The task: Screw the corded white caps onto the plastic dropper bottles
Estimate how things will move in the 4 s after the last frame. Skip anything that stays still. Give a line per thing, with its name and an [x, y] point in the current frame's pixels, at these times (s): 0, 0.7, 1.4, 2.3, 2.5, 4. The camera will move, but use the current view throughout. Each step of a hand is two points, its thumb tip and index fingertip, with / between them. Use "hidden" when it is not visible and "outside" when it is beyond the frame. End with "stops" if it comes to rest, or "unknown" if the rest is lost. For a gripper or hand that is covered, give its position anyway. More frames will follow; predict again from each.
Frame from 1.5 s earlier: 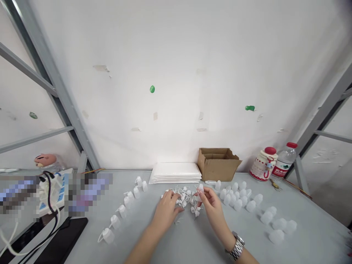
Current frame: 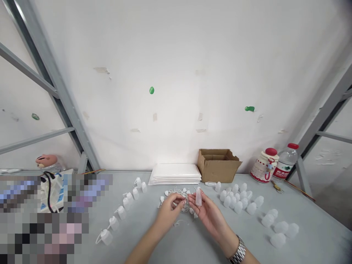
translucent plastic dropper bottle: [199, 197] [195, 201] [187, 205] stops
left hand: [185, 201]/[186, 200] [180, 193]/[183, 195] [185, 194]/[186, 194] [184, 197]/[189, 195] [183, 198]/[188, 196] [181, 200]/[190, 199]
right hand: [199, 190]/[194, 193] [195, 195]/[190, 199] [183, 210]/[182, 206] [184, 209]/[184, 205] [183, 210]/[183, 206] [186, 211]/[186, 216]

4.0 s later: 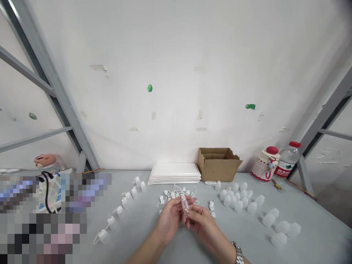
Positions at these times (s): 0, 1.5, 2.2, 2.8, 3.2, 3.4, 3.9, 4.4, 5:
translucent plastic dropper bottle: [185, 205] [187, 207] [187, 207] [188, 210] [187, 207] [191, 204] [189, 207] [199, 193] [198, 193]
white corded cap: [183, 196] [184, 197] [184, 197] [186, 199] [185, 198] [185, 198] [182, 201] [171, 195] hidden
left hand: [181, 199]/[189, 198] [182, 197]/[190, 195] [183, 198]/[190, 198] [184, 200]/[192, 201] [182, 199]/[193, 194] [185, 204]/[191, 193] [185, 200]/[187, 203] [175, 194]/[173, 193] [179, 208]/[176, 209]
right hand: [185, 211]/[185, 216] [190, 206]/[184, 209] [190, 207]/[187, 212] [192, 210]/[186, 215] [189, 207]/[185, 214] [188, 207]/[187, 206] [188, 211]/[187, 210] [202, 194]/[201, 205] [200, 194]/[198, 208]

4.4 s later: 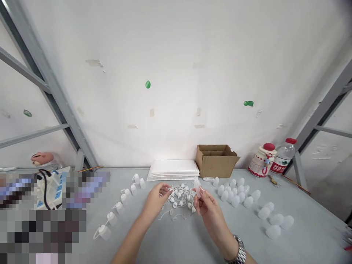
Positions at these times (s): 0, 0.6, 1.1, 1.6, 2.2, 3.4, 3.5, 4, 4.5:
translucent plastic dropper bottle: [197, 188] [196, 189] [193, 190] [186, 200] [184, 203] [186, 201] stops
white corded cap: hidden hidden [173, 200] [177, 190] [180, 193] stops
left hand: [174, 190]/[172, 189] [178, 204]/[175, 204] [171, 202]/[175, 199] [178, 189]/[178, 187] [181, 191]/[183, 191] [180, 191]/[183, 188] [180, 192]/[182, 188] [181, 192]/[183, 189] [181, 193]/[183, 191]
right hand: [200, 189]/[199, 200] [198, 190]/[196, 203] [196, 191]/[191, 199] [184, 203]/[187, 206] [180, 207]/[187, 210] [184, 205]/[187, 206] [185, 207]/[186, 206] [189, 197]/[185, 203] [191, 194]/[185, 212]

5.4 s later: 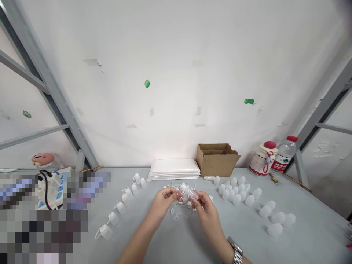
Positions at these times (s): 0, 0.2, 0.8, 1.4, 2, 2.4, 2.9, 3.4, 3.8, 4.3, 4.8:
translucent plastic dropper bottle: [190, 194] [189, 194] [187, 198] [187, 198] [187, 200] [190, 196] [189, 193] [189, 195] stops
left hand: [181, 189]/[183, 197] [178, 184]/[183, 193] [181, 190]/[186, 191] [183, 192]/[188, 190] [184, 193]/[189, 193] [184, 195]/[185, 203] [175, 184]/[177, 182] [177, 187]/[179, 183] [177, 187]/[179, 184] [178, 188]/[178, 183] [176, 185]/[181, 185]
right hand: [192, 197]/[191, 194] [190, 199]/[189, 195] [192, 195]/[187, 208] [191, 194]/[187, 202] [190, 194]/[188, 212] [193, 193]/[191, 205] [196, 194]/[193, 202] [194, 198]/[190, 201] stops

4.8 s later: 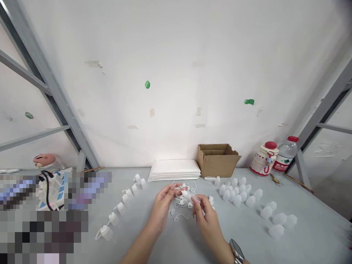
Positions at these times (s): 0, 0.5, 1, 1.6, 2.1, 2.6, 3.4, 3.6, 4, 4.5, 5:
translucent plastic dropper bottle: [191, 197] [188, 199] [169, 176] [149, 182] [142, 192] [143, 193] [139, 201] [138, 203] [137, 198] stops
white corded cap: [184, 193] [181, 194] [168, 169] hidden hidden hidden hidden [136, 199] [135, 193] stops
left hand: [176, 185]/[181, 185] [179, 187]/[181, 190] [177, 208]/[185, 198] [175, 208]/[183, 197] stops
right hand: [194, 199]/[190, 203] [188, 202]/[186, 205] [170, 176]/[170, 178] [149, 186]/[151, 186] [142, 196]/[144, 197] [143, 196]/[145, 197] unknown

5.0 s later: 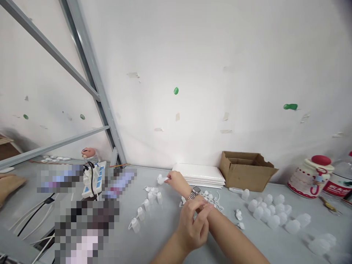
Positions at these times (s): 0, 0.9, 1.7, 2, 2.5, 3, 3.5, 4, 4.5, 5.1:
translucent plastic dropper bottle: [274, 222] [274, 222] [274, 222] [274, 222] [272, 220] [248, 214] [213, 212] [210, 210] [212, 208] [213, 209]
white corded cap: hidden hidden hidden hidden [195, 210] [198, 210] [196, 197] [206, 201] [209, 200] [210, 201]
left hand: [200, 216]/[211, 205] [201, 217]/[212, 206] [199, 201]/[199, 199] [197, 206]/[196, 200] [197, 215]/[197, 214] [199, 214]/[199, 214] [197, 194]/[196, 193] [208, 200]/[206, 200] [209, 200]/[209, 194] [209, 202]/[212, 196]
right hand: [164, 180]/[167, 180] [155, 182]/[156, 179] [243, 222]/[235, 214] [284, 227]/[282, 223] [274, 221]/[277, 221] [246, 216]/[248, 216] [213, 206]/[209, 207] [209, 212]/[208, 213] [209, 211]/[206, 208] [215, 213]/[211, 216]

